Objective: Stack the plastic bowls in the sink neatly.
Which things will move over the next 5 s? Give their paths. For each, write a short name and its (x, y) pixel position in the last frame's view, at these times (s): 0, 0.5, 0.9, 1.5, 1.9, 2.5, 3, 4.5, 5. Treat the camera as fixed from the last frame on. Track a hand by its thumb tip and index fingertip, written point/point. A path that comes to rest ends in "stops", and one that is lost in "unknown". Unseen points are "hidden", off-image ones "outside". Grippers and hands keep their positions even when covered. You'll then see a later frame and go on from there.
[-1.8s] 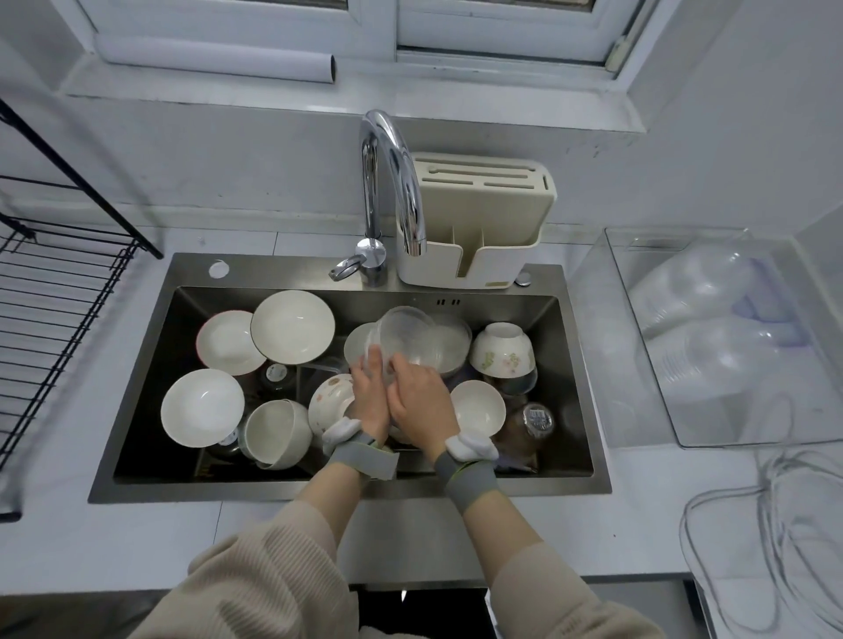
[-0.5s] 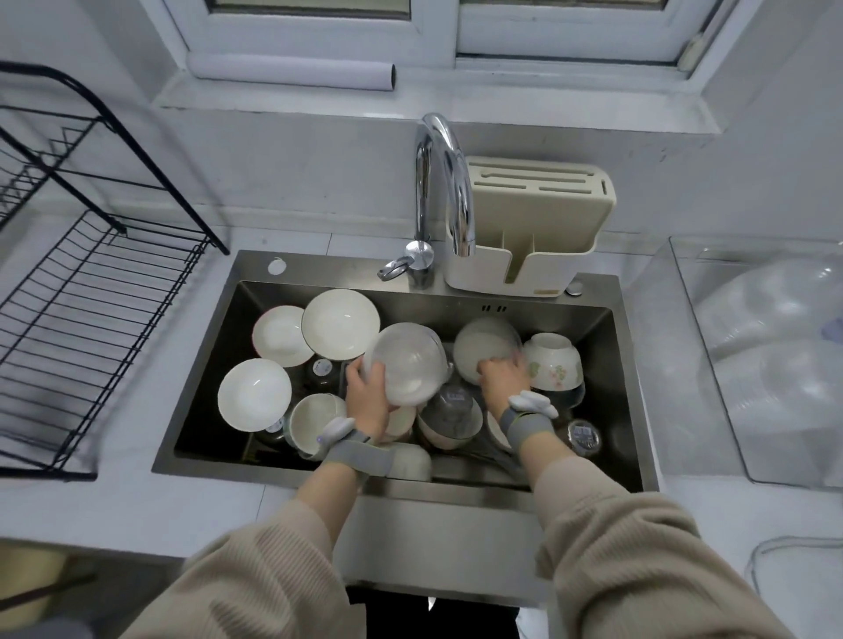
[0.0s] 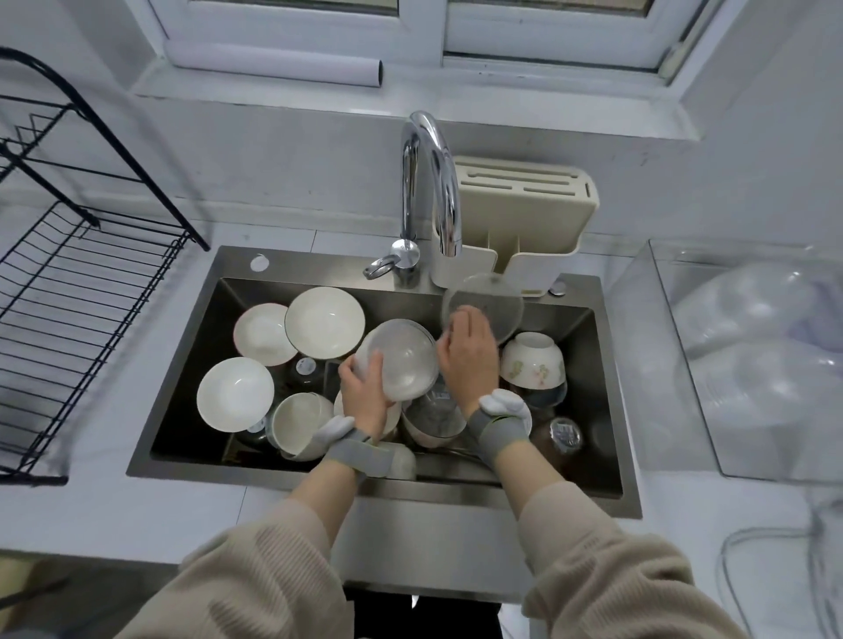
stack of clear plastic bowls: (398, 358) (397, 347) (401, 344) (390, 351) (392, 350) (392, 351) (392, 350) (386, 341) (387, 343)
clear plastic bowl: (482, 307) (405, 340) hidden hidden hidden hidden hidden hidden hidden
clear plastic bowl: hidden (466, 349) (466, 349) (466, 349) (463, 345) (464, 344) (484, 329) hidden hidden
clear plastic bowl: hidden hidden hidden hidden hidden hidden hidden (466, 351) (479, 335)
left hand: (377, 347)/(355, 352) (356, 336)/(358, 352) (386, 348)/(358, 352) (367, 356)/(352, 353) (366, 355)/(351, 352) (367, 356)/(353, 354) (368, 354)/(352, 353) (368, 346)/(357, 355) (374, 350)/(359, 354)
right hand: (449, 339)/(454, 331) (394, 381)/(387, 363) (401, 380)/(393, 362) (464, 386)/(467, 356) (464, 380)/(463, 370) (467, 383)/(465, 371) (473, 377)/(470, 362) (455, 387)/(454, 351) (476, 368)/(470, 360)

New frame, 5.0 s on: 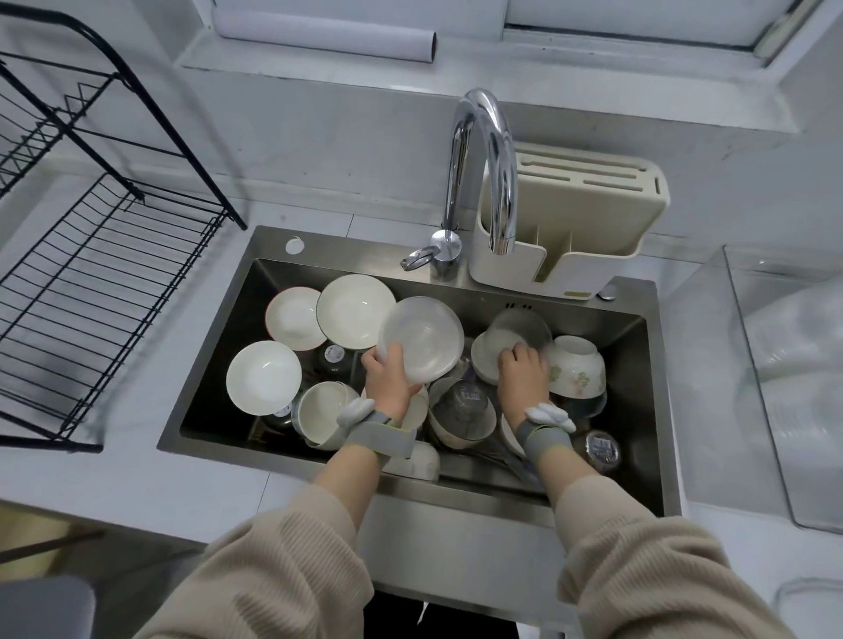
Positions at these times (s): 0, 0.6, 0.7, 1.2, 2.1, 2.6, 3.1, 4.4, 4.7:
stack of clear plastic bowls: (421, 339) (423, 340) (422, 339) (415, 338) (421, 330) (382, 336) (385, 336) (289, 305) (262, 319)
clear plastic bowl: (518, 336) (514, 342) (501, 349) (452, 301) (423, 325) hidden hidden hidden hidden
clear plastic bowl: hidden hidden hidden (502, 354) (502, 354) (502, 354) (521, 336) hidden hidden
left hand: (408, 347)/(391, 348) (401, 345)/(387, 348) (401, 345)/(387, 348) (398, 336)/(386, 350) (401, 345)/(376, 346) (373, 355)/(384, 343) (376, 356)/(388, 345) (287, 333)/(295, 325) (269, 347)/(269, 335)
right hand: (511, 371)/(506, 361) (493, 370)/(497, 370) (480, 371)/(493, 375) (432, 337)/(427, 320) (417, 369)/(404, 353) (494, 382)/(492, 350) (509, 374)/(506, 362) (463, 399)/(471, 371) (456, 420)/(465, 384)

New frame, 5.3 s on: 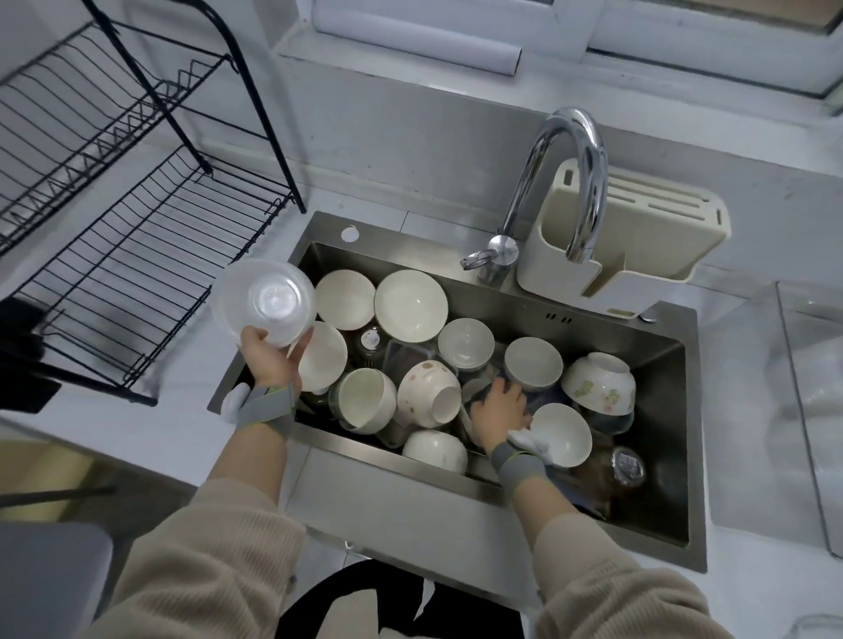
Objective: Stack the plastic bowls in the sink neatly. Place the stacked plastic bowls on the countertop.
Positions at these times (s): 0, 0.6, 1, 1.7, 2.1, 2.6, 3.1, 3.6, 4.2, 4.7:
stack of clear plastic bowls: (263, 302) (405, 331) (452, 353) (603, 387) (740, 394) (840, 392) outside outside (838, 500) (807, 506)
left hand: (269, 332)/(264, 314) (385, 347)/(388, 326) (442, 373)/(439, 343) (645, 410)/(579, 344) outside/(798, 390) outside outside outside outside outside
right hand: (482, 402)/(497, 383) (449, 309)/(452, 303) (463, 355)/(477, 327) (634, 405)/(647, 377) (825, 434)/outside outside outside outside outside outside

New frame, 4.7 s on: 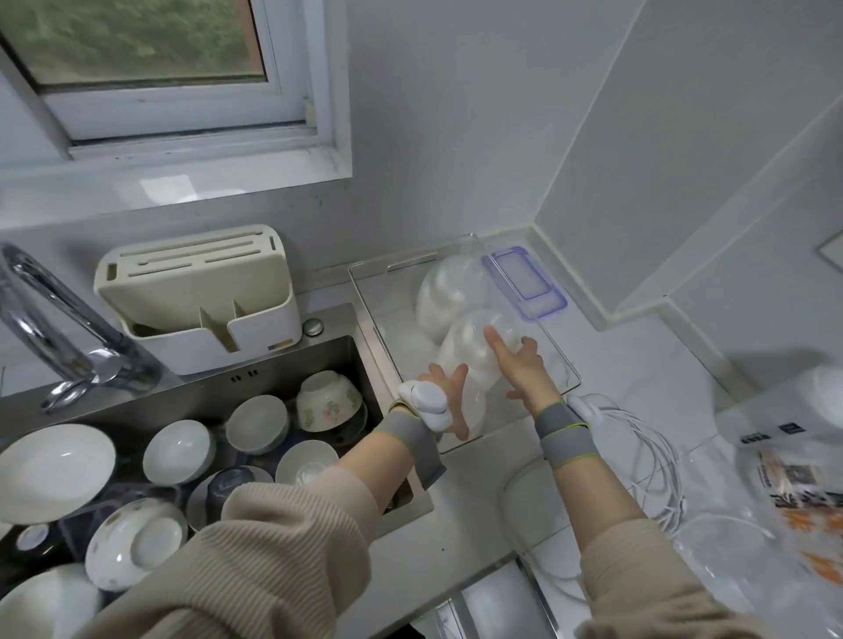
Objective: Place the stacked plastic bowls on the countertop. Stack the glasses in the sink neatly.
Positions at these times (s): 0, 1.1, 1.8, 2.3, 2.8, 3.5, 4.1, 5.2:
stack of clear plastic bowls: (470, 402) (449, 399) stops
gray tinted glass: (229, 491) (229, 491) (233, 488) (237, 482) (245, 486) (274, 408) (351, 269) (394, 310)
left hand: (469, 434)/(462, 364) (285, 410)/(283, 383) (205, 535)/(205, 516) (222, 532)/(207, 503) (226, 528)/(210, 506) (257, 436)/(222, 406) (338, 285)/(303, 250) (384, 313)/(380, 305)
right hand: (485, 326)/(521, 336) (281, 383)/(274, 362) (218, 514)/(228, 472) (205, 506)/(233, 468) (204, 509)/(237, 473) (231, 440)/(262, 394) (309, 285)/(353, 242) (404, 312)/(403, 300)

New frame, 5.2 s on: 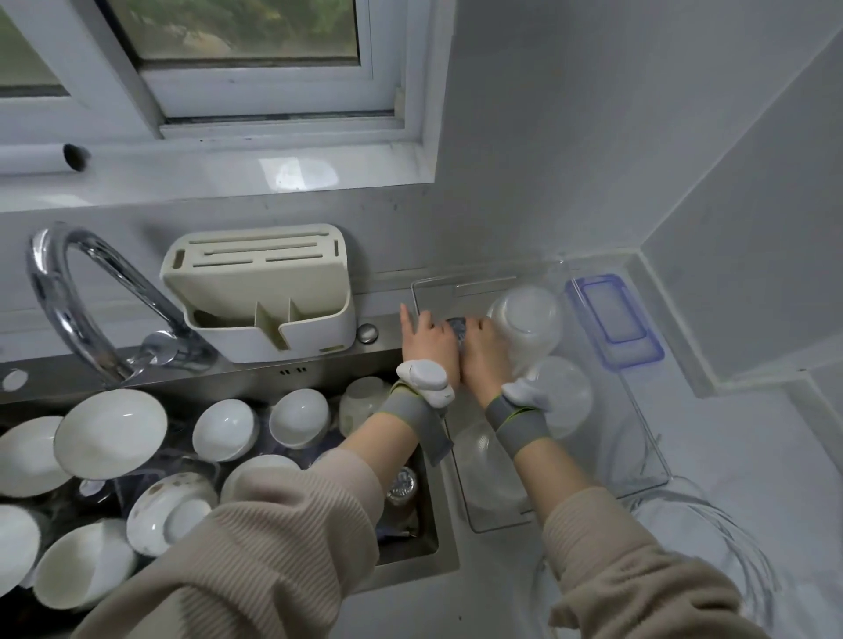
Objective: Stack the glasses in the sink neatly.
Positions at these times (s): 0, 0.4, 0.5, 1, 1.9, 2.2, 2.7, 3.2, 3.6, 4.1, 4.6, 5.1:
amber tinted glass: (400, 490) (400, 490) (400, 490) (400, 490) (394, 483) (390, 476) (377, 431) (378, 373) (430, 329) (489, 351) hidden hidden
left hand: (443, 342)/(440, 330) (451, 335)/(449, 320) (456, 341)/(458, 314) (368, 377)/(370, 352) (290, 503)/(301, 478) (319, 506)/(325, 470) (376, 471)/(364, 412) (391, 416)/(364, 357) (441, 372)/(414, 319) (498, 393)/(480, 338) (485, 396)/(474, 350) (475, 382)/(462, 346)
right hand: (466, 342)/(468, 326) (467, 335)/(467, 323) (466, 334)/(466, 322) (393, 322)/(393, 299) (382, 498)/(392, 466) (371, 497)/(388, 453) (355, 456)/(378, 418) (353, 405)/(385, 349) (402, 359)/(445, 301) (464, 377)/(502, 333) (473, 388)/(492, 358) (475, 372)/(490, 344)

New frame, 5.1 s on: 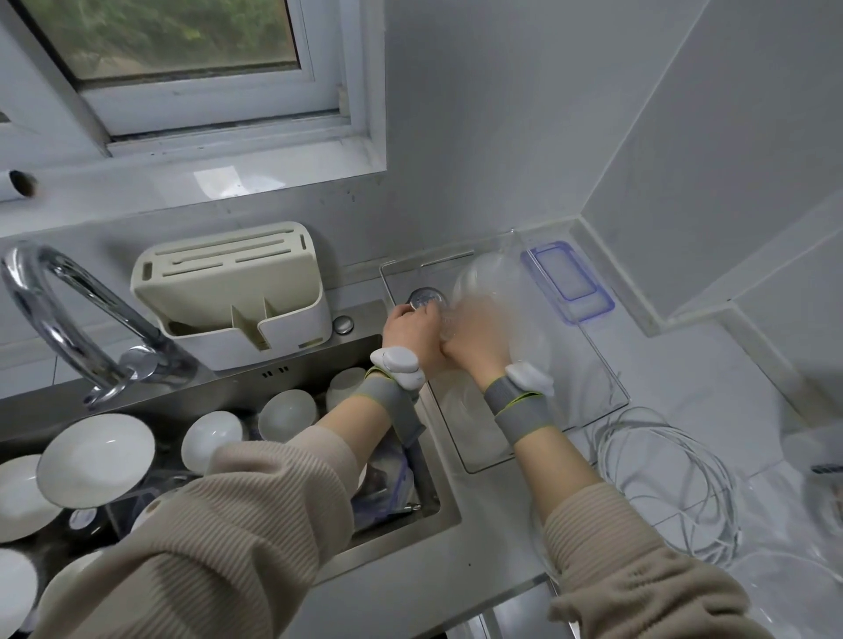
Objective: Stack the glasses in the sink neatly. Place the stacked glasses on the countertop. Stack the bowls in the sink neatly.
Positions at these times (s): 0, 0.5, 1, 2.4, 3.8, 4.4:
left hand: (451, 347)/(434, 317) (435, 328)/(433, 324) (434, 354)/(430, 308) (183, 527)/(137, 518) (186, 527)/(139, 525) (190, 515)/(143, 507)
right hand: (449, 337)/(459, 311) (461, 335)/(457, 322) (441, 330)/(445, 316) (258, 544)/(260, 538) (325, 498)/(354, 483) (285, 452)/(297, 429)

